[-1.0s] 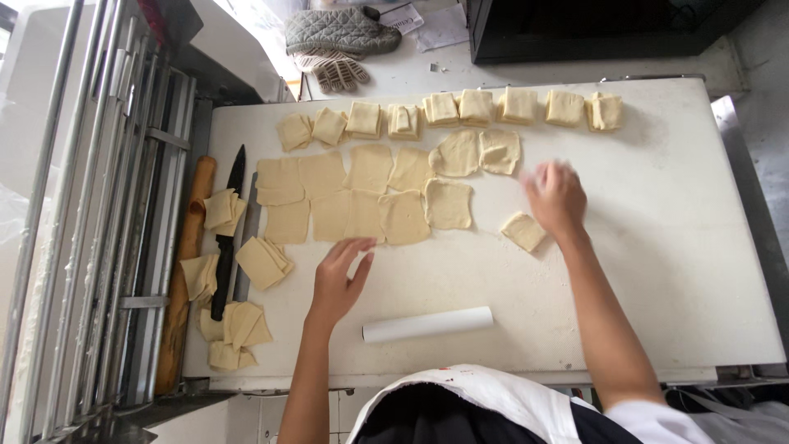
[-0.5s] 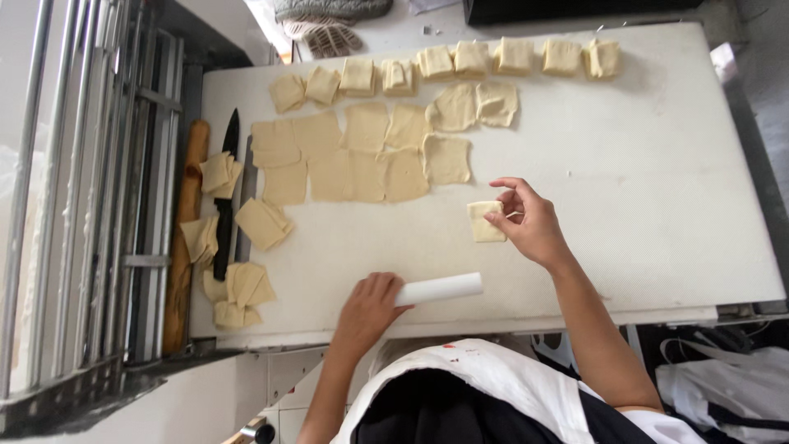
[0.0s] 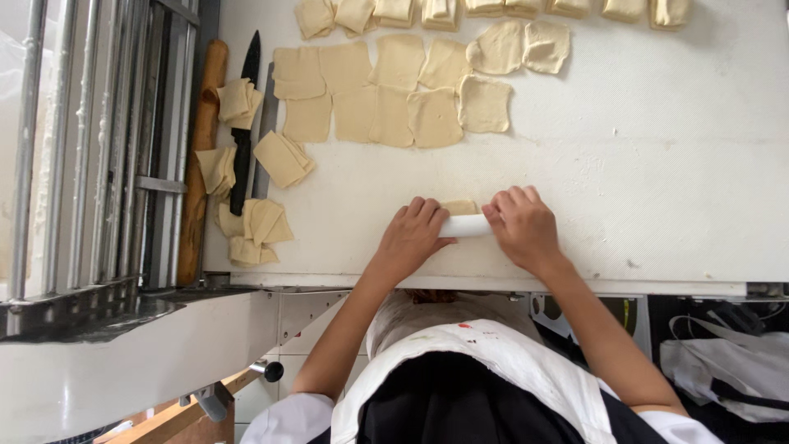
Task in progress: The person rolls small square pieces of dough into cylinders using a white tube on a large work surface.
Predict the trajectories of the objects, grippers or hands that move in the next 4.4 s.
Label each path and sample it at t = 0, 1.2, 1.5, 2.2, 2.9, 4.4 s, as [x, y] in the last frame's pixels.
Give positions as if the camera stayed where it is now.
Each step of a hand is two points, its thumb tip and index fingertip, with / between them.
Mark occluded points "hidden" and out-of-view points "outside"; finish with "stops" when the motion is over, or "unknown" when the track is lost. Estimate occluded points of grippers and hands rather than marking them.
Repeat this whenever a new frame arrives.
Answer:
white rolling tube: [461, 226] [468, 267] [492, 281] [434, 221] [437, 242] [441, 248]
small square dough piece: [459, 212] [459, 212] [479, 243] [432, 220] [432, 220] [457, 234]
left hand: [453, 245]/[440, 217] [453, 215]/[447, 187] [479, 237]/[469, 221] [397, 208]/[386, 188] [414, 218]/[391, 186] [460, 228]/[452, 224]
right hand: [489, 210]/[498, 214] [504, 261]/[511, 256] [520, 267]/[529, 266] [451, 235]/[465, 210] [450, 218]/[456, 173] [482, 262]/[489, 236]

